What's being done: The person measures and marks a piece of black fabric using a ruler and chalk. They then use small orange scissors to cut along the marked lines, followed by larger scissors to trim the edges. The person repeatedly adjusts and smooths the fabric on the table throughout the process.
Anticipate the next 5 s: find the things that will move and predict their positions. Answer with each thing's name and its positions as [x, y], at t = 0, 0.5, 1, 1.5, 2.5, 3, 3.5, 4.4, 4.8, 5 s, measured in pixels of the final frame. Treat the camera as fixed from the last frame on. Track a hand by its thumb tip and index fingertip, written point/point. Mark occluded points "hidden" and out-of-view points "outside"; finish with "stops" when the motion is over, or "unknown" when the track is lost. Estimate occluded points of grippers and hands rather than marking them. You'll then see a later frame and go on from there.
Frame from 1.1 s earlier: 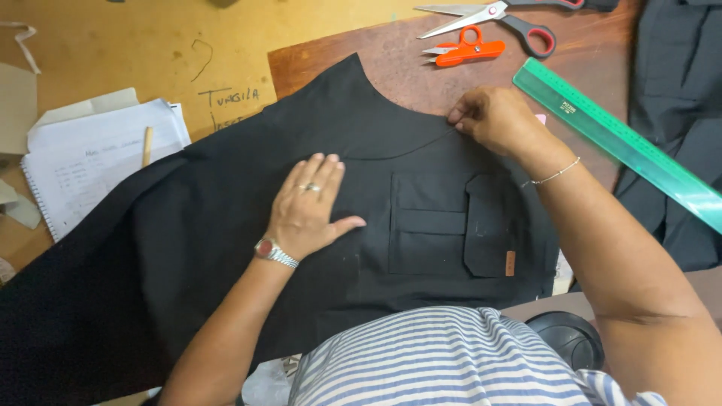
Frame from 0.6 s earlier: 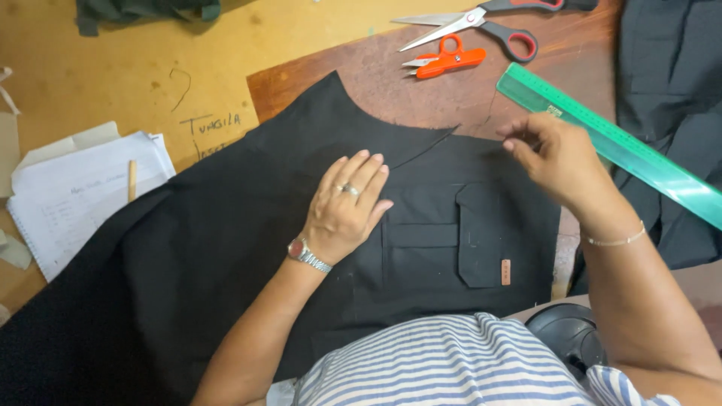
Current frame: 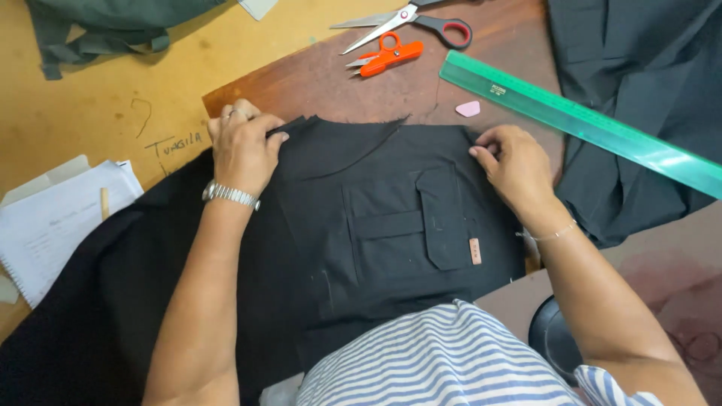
black fabric trouser piece with pocket: [288, 237] [280, 281] [267, 279] [262, 269] [260, 245] [258, 247] [250, 253] [243, 246] stops
small orange scissors: [387, 58] [387, 58] [387, 58] [387, 58] hidden hidden [396, 78] [360, 205] stops
left hand: [282, 136]/[280, 125] [246, 364]/[247, 344] [255, 195]/[234, 197] [236, 194]/[217, 199] [398, 245]/[403, 228] [399, 249]/[402, 224] [371, 243]/[353, 205] [342, 233]/[327, 203] stops
right hand: [473, 152]/[483, 143] [486, 224]/[490, 214] [496, 192]/[517, 197] [481, 169]/[502, 172] [357, 83]/[347, 72] unknown

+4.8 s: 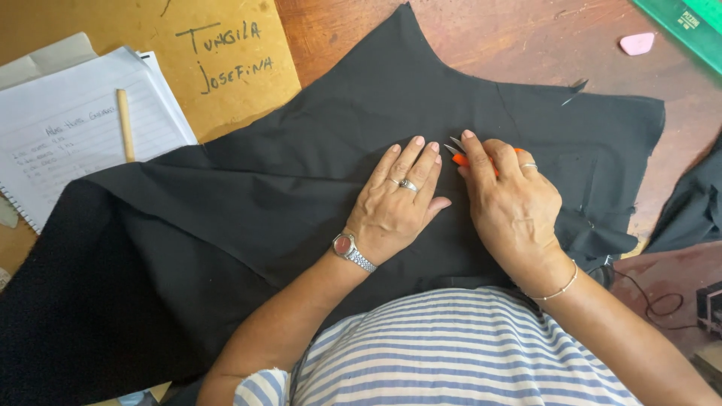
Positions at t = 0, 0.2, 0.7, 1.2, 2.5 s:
small orange scissors: [463, 159] [462, 158] [500, 156] [490, 152] [491, 151]
left hand: [451, 198]/[439, 159] [450, 198]/[438, 158] [462, 201]/[447, 152] [479, 195]/[464, 147] [480, 192]/[468, 147]
right hand: [464, 162]/[470, 137] [463, 161]/[468, 136] [498, 158]/[508, 133] [490, 154]/[498, 128] [489, 154]/[498, 127]

